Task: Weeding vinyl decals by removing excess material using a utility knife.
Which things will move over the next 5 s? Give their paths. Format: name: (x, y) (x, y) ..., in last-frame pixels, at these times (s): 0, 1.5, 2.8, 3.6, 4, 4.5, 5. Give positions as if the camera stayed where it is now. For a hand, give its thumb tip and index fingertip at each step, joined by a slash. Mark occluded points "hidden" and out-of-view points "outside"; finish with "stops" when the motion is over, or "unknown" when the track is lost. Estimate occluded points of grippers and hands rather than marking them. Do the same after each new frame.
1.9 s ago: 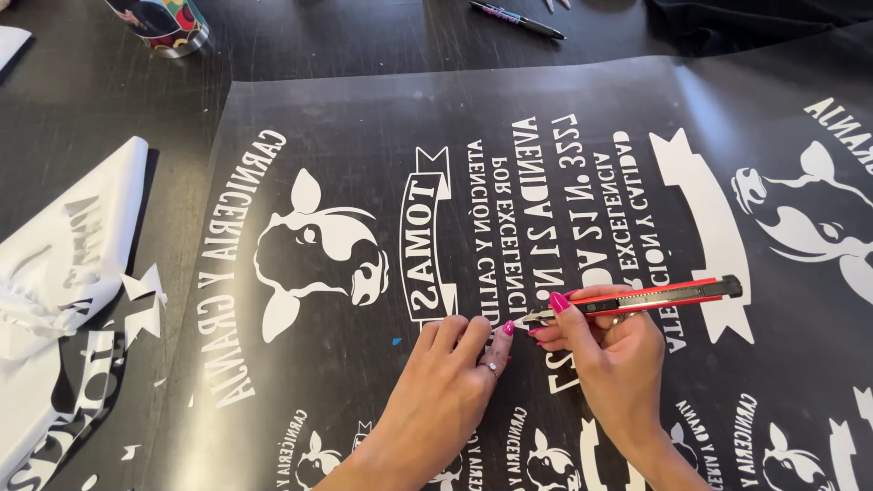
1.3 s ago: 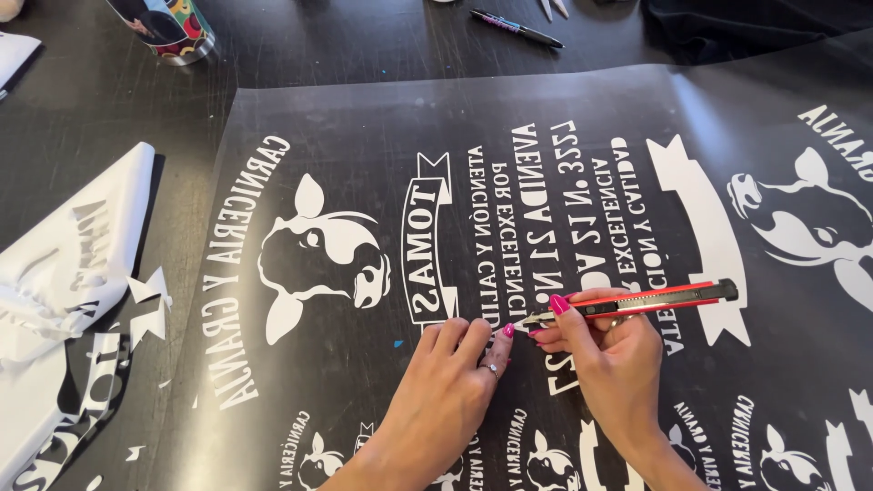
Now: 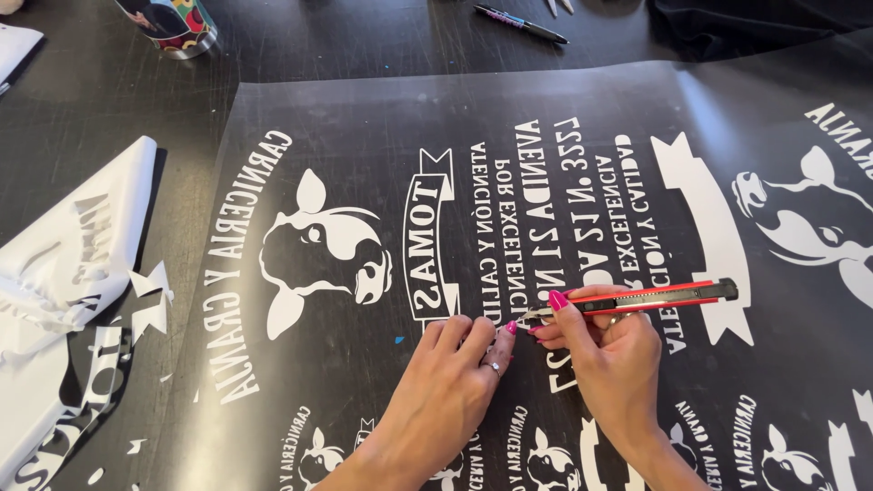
red and black utility knife: (632, 300) (682, 304) outside (537, 373) (506, 373) (505, 388) outside
left hand: (488, 363)/(505, 327) (494, 315)/(489, 325) outside outside (378, 478)/(387, 453) (370, 479)/(381, 435) outside/(389, 452)
right hand: (557, 298)/(556, 311) (608, 295)/(616, 283) outside (468, 394)/(474, 379) (444, 394)/(452, 386) (427, 398)/(442, 390) (434, 452)/(432, 430)

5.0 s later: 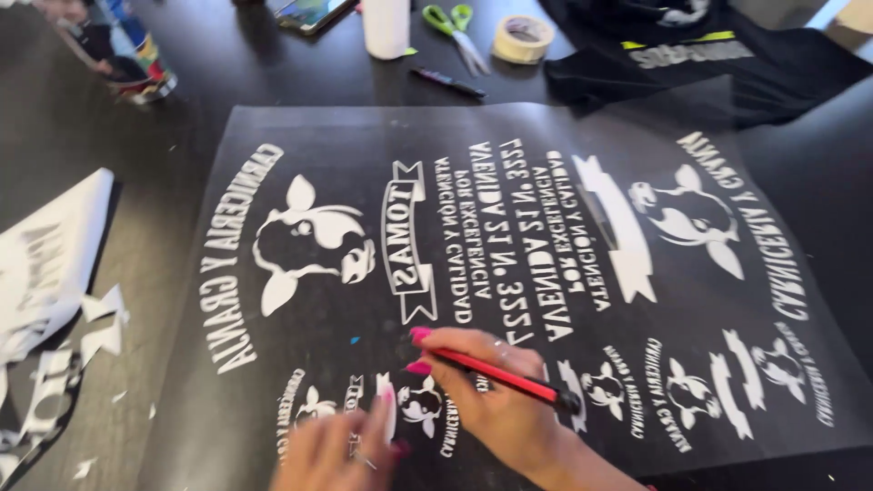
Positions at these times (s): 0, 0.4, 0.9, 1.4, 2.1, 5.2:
red and black utility knife: (498, 375) (568, 346) (559, 388) (595, 283) (525, 270) (829, 168)
clear sheet with white cow logo vinyl decals: (525, 266) (525, 265) (523, 318) (445, 301) (341, 264) (518, 272)
left hand: (394, 428)/(382, 392) (657, 475)/(678, 434) outside/(526, 477) (372, 443)/(328, 346) (324, 412)/(237, 335) (458, 231)/(426, 154)
right hand: (427, 358)/(426, 339) (500, 359)/(502, 339) (502, 370)/(508, 346) (578, 267)/(583, 245) (511, 259)/(520, 248) (847, 158)/(816, 147)

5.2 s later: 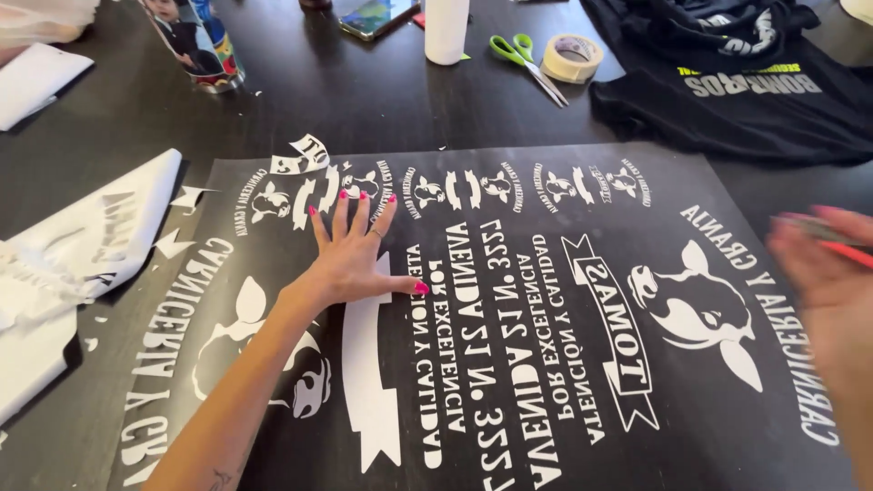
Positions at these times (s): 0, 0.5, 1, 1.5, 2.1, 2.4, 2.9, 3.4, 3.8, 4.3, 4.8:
red and black utility knife: (839, 243) (601, 239) (594, 246) (594, 246) (590, 247) (590, 247) (592, 247) (591, 246) (591, 247) (588, 245) (600, 247)
clear sheet with white cow logo vinyl decals: (491, 327) (500, 303) stops
left hand: (423, 287)/(393, 198) (490, 293)/(503, 256) (485, 305)/(499, 273) (484, 303)/(498, 274) (484, 299)/(500, 272) (483, 297)/(500, 272) (484, 298)/(501, 272) (480, 300)/(501, 272) (483, 298)/(501, 272) (491, 265)/(501, 251) (507, 272)/(506, 275)
right hand: (860, 235)/(824, 216) (539, 244)/(548, 245) (537, 248)/(543, 251) (537, 247)/(543, 251) (534, 249)/(545, 251) (534, 249)/(543, 252) (538, 250)/(549, 251) (537, 248)/(544, 254) (537, 248)/(542, 256) (530, 249)/(535, 255) (545, 248)/(548, 255)

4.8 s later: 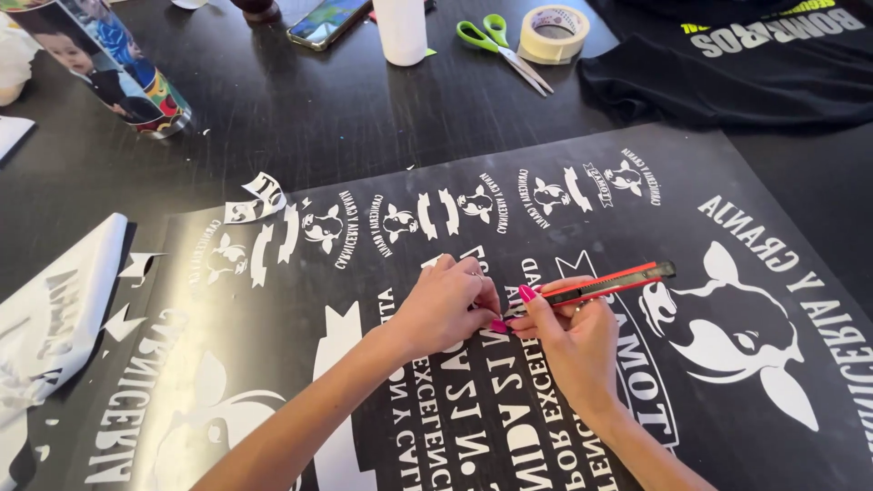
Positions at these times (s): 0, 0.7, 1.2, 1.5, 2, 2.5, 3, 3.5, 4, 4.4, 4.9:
red and black utility knife: (593, 288) (626, 278) (713, 343) (790, 401) (642, 417) (640, 415) (646, 425) (644, 424) (652, 426) stops
left hand: (492, 314)/(492, 316) (429, 389)/(453, 362) (392, 404)/(415, 359) (383, 402)/(410, 358) outside/(504, 443) (486, 486)/(500, 448) (487, 484)/(501, 449) (498, 471)/(487, 468) (493, 471)/(507, 444) (502, 457)/(490, 454) (505, 456)/(485, 472)
right hand: (527, 293)/(532, 300) (561, 269)/(562, 255) (799, 292)/(782, 252) (695, 404)/(676, 358) (573, 414)/(582, 418) (568, 411)/(579, 416) (570, 415)/(579, 419) (570, 413)/(576, 421) (577, 412)/(588, 420) (578, 413)/(591, 419) (576, 415)/(577, 435)

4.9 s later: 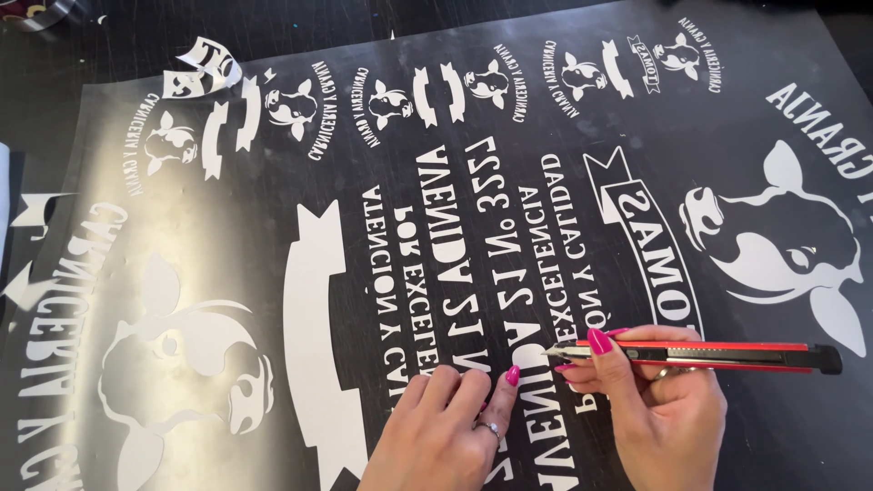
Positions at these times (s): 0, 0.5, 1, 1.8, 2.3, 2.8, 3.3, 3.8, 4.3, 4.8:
red and black utility knife: (694, 355) (686, 355) (699, 354) (698, 355) (703, 358) (696, 355) (673, 351) (709, 350) (719, 482) (722, 469)
left hand: (512, 381)/(488, 397) (515, 381)/(476, 420) (511, 384)/(482, 405) (515, 383)/(478, 419) (516, 382)/(479, 413) (516, 380)/(476, 422) (522, 366)/(525, 361) (424, 378)/(425, 370) outside outside
right hand: (600, 338)/(597, 360) (595, 341)/(586, 364) (602, 335)/(617, 346) (602, 336)/(609, 347) (605, 335)/(616, 344) (595, 337)/(603, 352) (586, 343)/(575, 372) (615, 341)/(622, 345) (599, 411)/(607, 383) (627, 464)/(628, 458)

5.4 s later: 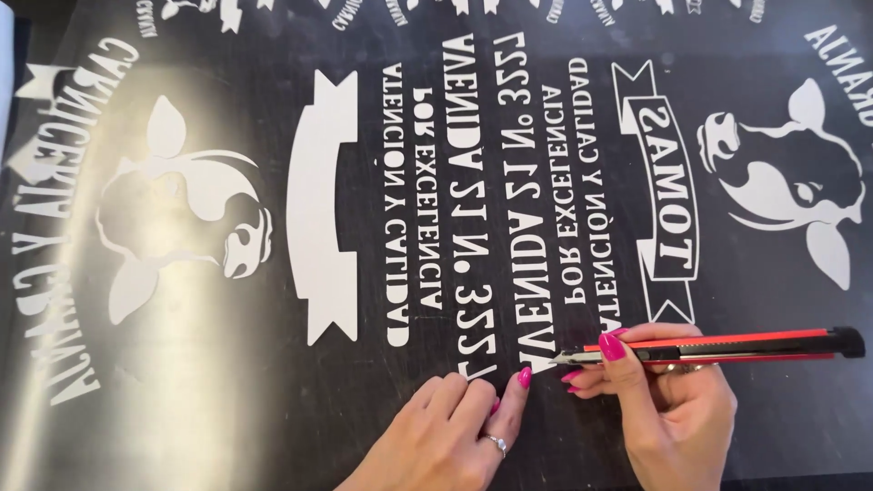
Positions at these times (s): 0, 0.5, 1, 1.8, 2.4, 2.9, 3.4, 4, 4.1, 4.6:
red and black utility knife: (709, 349) (696, 347) (690, 350) (682, 348) (698, 350) (698, 432) (696, 457) (597, 239) stops
left hand: (494, 404)/(525, 372) (516, 373)/(530, 358) (521, 368)/(524, 354) (523, 368)/(481, 426) (541, 381)/(537, 372) unknown
right hand: (609, 335)/(609, 345) (606, 332)/(593, 363) (606, 332)/(601, 351) (602, 327)/(595, 353) (617, 345)/(607, 347) (622, 366)/(628, 343) (590, 365)/(587, 322) (516, 237)/(524, 240) (519, 236)/(526, 241) (516, 234)/(519, 244)

